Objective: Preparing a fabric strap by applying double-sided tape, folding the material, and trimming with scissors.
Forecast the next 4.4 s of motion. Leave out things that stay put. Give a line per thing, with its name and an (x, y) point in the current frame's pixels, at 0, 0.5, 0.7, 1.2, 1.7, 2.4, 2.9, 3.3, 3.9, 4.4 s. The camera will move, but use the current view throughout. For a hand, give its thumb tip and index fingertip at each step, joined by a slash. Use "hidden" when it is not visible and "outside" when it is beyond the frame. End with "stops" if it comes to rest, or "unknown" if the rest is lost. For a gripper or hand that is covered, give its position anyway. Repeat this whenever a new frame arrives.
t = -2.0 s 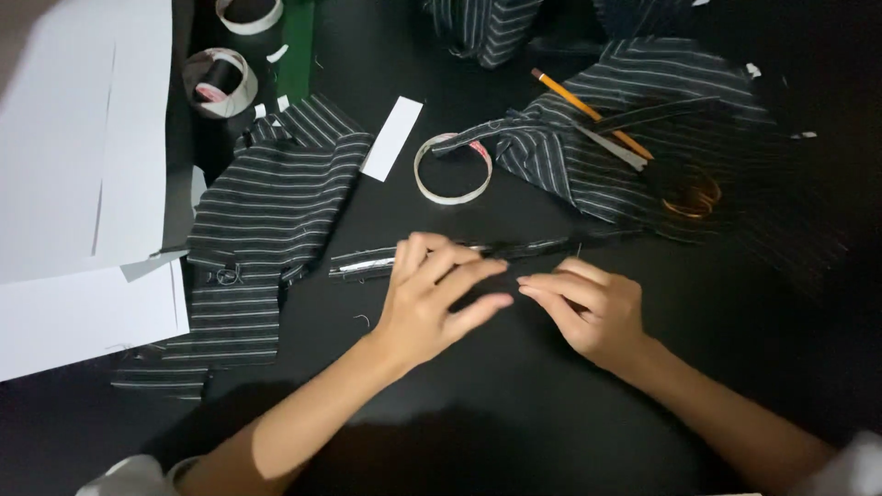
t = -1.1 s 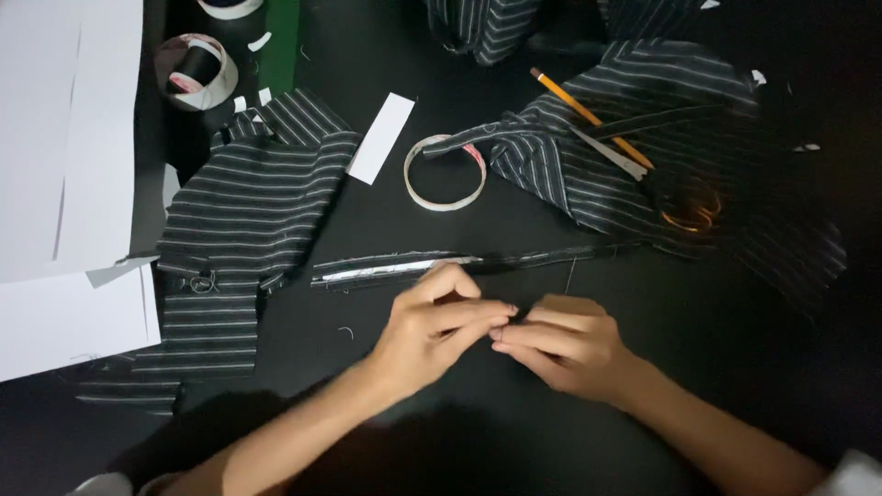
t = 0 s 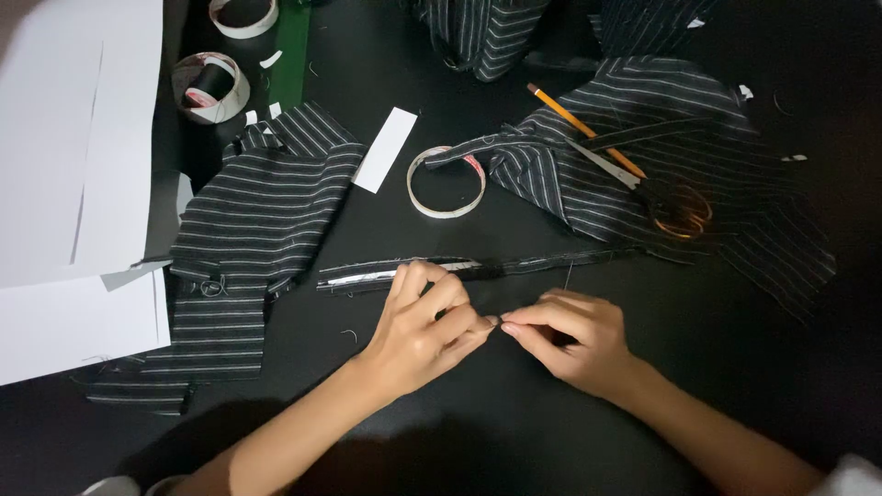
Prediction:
black sewing thread: (499, 320) (500, 317) (500, 315) (504, 320) (499, 294) (500, 303) (493, 309) (501, 309) (489, 320) (491, 303)
left hand: (473, 300)/(464, 332) (481, 299)/(471, 323) (490, 303)/(487, 318) (497, 318)/(507, 320) (476, 289)/(476, 298) (471, 310)/(465, 322) (496, 322)/(498, 314) (490, 305)/(493, 309) (470, 298)/(452, 339) (467, 285)/(447, 316)
right hand: (506, 318)/(506, 321) (511, 315)/(504, 318) (515, 315)/(509, 315) (516, 317)/(507, 315) (524, 298)/(515, 298) (522, 300)/(518, 297) (500, 320)/(493, 322) (505, 321)/(502, 318) (506, 325)/(500, 325) (524, 305)/(515, 305)

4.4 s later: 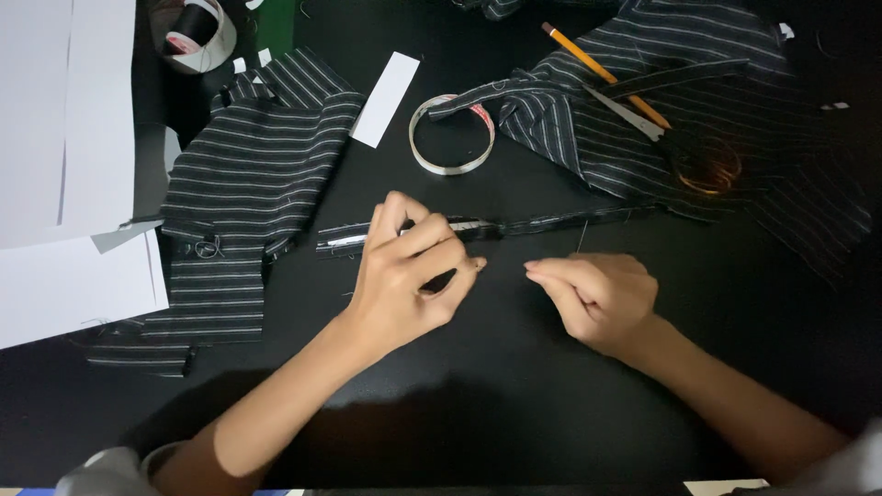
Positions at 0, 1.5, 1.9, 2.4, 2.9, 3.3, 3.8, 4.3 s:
black sewing thread: (502, 265) (510, 256) (514, 280) (511, 255) (495, 261) (479, 275) (513, 190) hidden
left hand: (477, 244)/(455, 278) (463, 224)/(492, 224) (487, 245)/(529, 270) (492, 261)/(497, 253) (469, 255)/(476, 265) (455, 255)/(448, 271) (345, 170)/(361, 174) (167, 132)/(164, 151)
right hand: (537, 266)/(527, 267) (540, 264)/(532, 256) (542, 252)/(532, 245) (542, 263)/(537, 255) (535, 264)/(522, 250) (529, 292)/(494, 292) (598, 204)/(596, 192) (694, 149)/(697, 135)

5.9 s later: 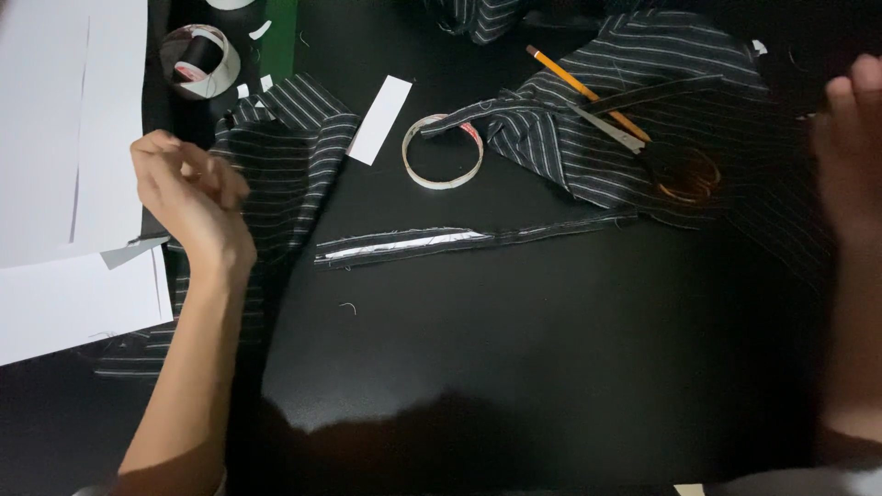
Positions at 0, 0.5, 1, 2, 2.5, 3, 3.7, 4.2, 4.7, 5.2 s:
narrow striped fabric strap: (480, 238) (480, 238) (480, 238) (484, 241) (504, 241) (512, 254) (519, 265) (515, 273) (510, 266) (493, 246)
sewing needle: hidden hidden hidden (525, 218) (537, 197) (536, 231) (531, 245) (534, 252) hidden hidden
left hand: (165, 142)/(179, 150) (201, 146)/(208, 145) (286, 244)/(318, 230) (476, 249)/(466, 248) (500, 245)/(491, 241) (505, 251)/(500, 261) (514, 259)/(508, 275) (508, 261)/(510, 290) (501, 262)/(511, 275) (484, 245)/(495, 252)

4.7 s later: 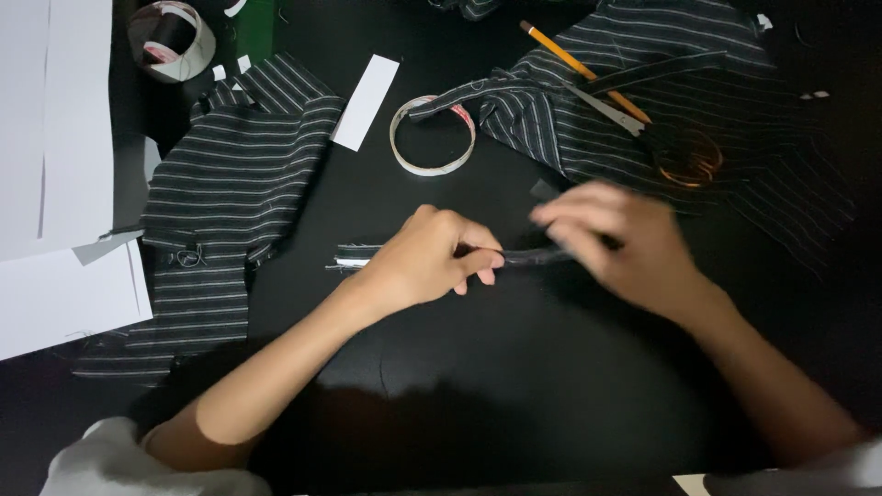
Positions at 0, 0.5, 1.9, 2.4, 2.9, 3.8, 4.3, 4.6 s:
narrow striped fabric strap: (502, 258) (482, 237) (378, 176) (353, 152) (369, 121) (443, 175) (493, 216) (489, 222)
left hand: (491, 254)/(502, 267) (474, 236)/(486, 243) (364, 182)/(378, 188) (340, 159)/(356, 156) (360, 121)/(365, 122) (395, 180)/(400, 173) (372, 205)/(383, 188) (471, 228)/(484, 212)
right hand: (561, 224)/(550, 225) (715, 127)/(706, 112) unknown

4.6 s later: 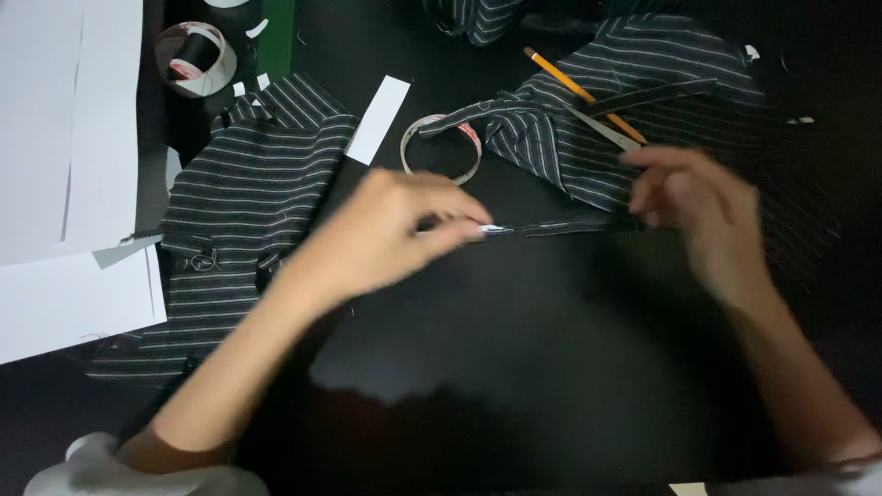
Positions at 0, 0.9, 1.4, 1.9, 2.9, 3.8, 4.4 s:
narrow striped fabric strap: (496, 230) (500, 232) (504, 238) (505, 255) (508, 266) (510, 279) (499, 273)
sewing needle: hidden (542, 251) (523, 257) (520, 269) (537, 236) (529, 251) (560, 197)
left hand: (479, 235)/(491, 221) (514, 256)/(500, 219) (492, 240)/(485, 242) (497, 265)/(497, 252) (500, 268)/(498, 265) (502, 275)/(489, 282) (490, 273)/(506, 279)
right hand: (667, 179)/(628, 160) (560, 244)/(555, 240) (536, 256)/(542, 256) (534, 266)/(536, 269) (531, 275)/(538, 259) (529, 275)/(527, 274) (572, 221)/(560, 209)

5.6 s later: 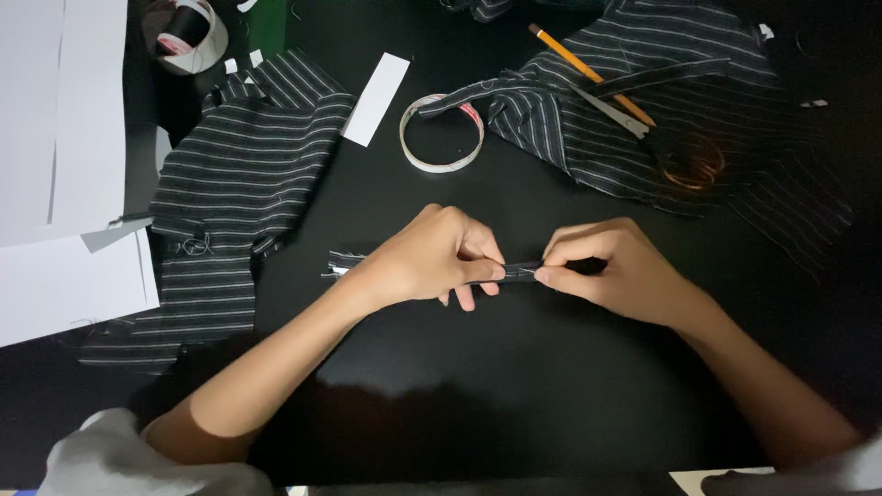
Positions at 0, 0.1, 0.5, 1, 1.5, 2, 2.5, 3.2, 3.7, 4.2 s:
narrow striped fabric strap: (504, 273) (505, 274) (509, 271) (520, 239) (526, 244) (526, 244) (521, 248) (512, 240) (499, 218) (493, 210)
sewing needle: (529, 271) (530, 273) (529, 269) (526, 234) (526, 226) (535, 230) hidden hidden hidden hidden
left hand: (493, 271)/(506, 276) (493, 271)/(504, 277) (501, 269)/(508, 273) (511, 236)/(497, 266) (518, 242)/(517, 249) (518, 251)/(526, 245) (508, 245)/(517, 244) (493, 225)/(505, 233) (481, 208)/(491, 214) (470, 212)/(487, 209)
right hand: (538, 270)/(555, 294) (538, 270)/(556, 294) (540, 265)/(556, 288) (537, 237)/(542, 253) (540, 241)/(547, 243) (542, 236)/(544, 236) (593, 212)/(564, 217) (603, 212)/(602, 193) (871, 96)/(851, 134) unknown

